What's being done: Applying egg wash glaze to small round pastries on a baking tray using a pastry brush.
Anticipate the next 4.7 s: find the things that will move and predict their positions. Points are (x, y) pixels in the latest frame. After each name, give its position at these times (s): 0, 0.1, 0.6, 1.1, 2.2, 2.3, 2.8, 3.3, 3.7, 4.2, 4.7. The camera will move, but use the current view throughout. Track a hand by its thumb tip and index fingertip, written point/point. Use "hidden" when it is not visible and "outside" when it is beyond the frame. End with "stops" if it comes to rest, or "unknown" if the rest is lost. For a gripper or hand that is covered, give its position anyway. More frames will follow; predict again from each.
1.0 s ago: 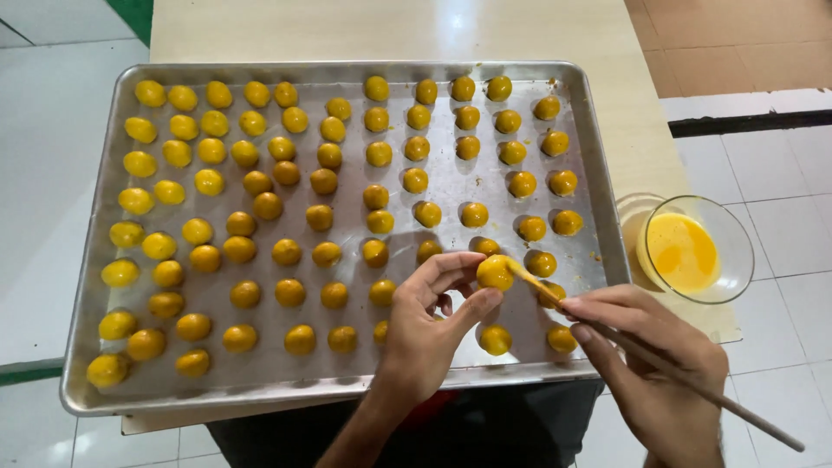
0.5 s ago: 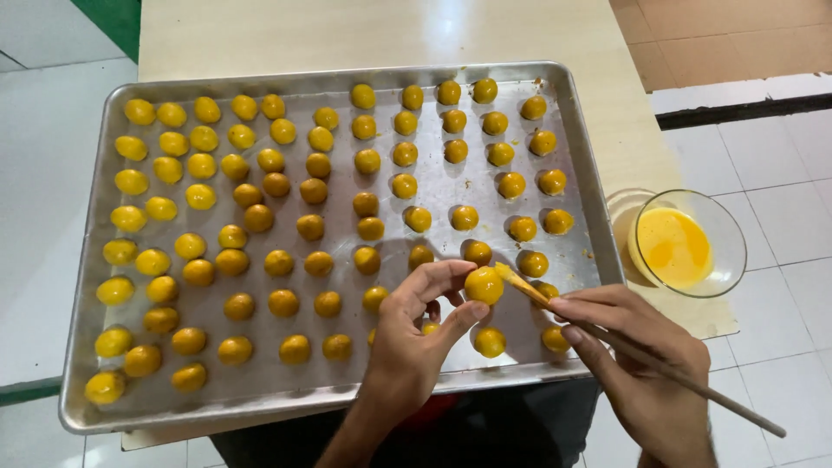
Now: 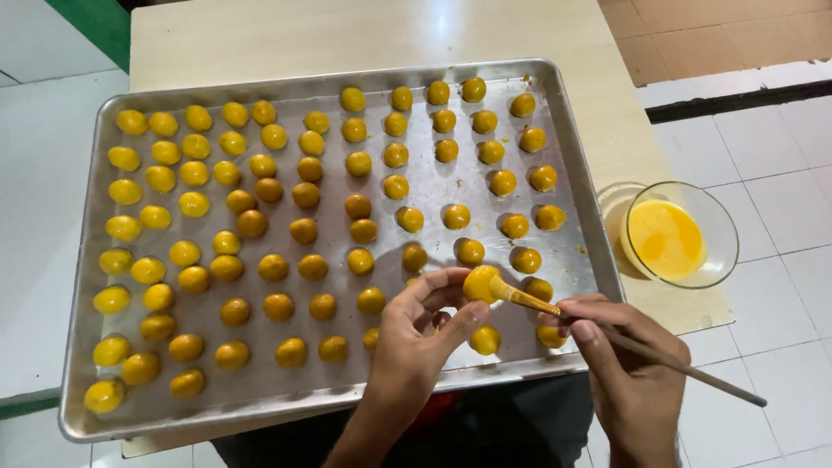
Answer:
small round yellow pastry: (482, 283) (482, 284) (482, 288) (488, 287) (479, 279) (477, 274) (477, 268) (482, 267) stops
long wooden-handled pastry brush: (621, 341) (622, 342) (619, 350) (629, 356) (614, 376) (616, 374) (604, 371) (609, 363) (602, 358) (606, 374) (599, 379)
left hand: (487, 308)/(477, 274) (484, 308)/(475, 277) (475, 301)/(473, 283) (478, 299)/(475, 287) (474, 290)/(470, 271) (471, 285)/(464, 265) (470, 280)/(465, 264) (475, 275)/(476, 261) (469, 276)/(474, 265) (480, 282)/(482, 274) (475, 276)/(484, 283)
right hand: (576, 322)/(563, 306) (575, 323)/(565, 307) (572, 326)/(563, 309) (590, 333)/(582, 318) (551, 349)/(547, 335) (560, 341)/(559, 326) (563, 336)/(552, 313) (563, 331)/(560, 313) (552, 327)/(552, 304) (559, 341)/(557, 323) (554, 352)/(545, 332)

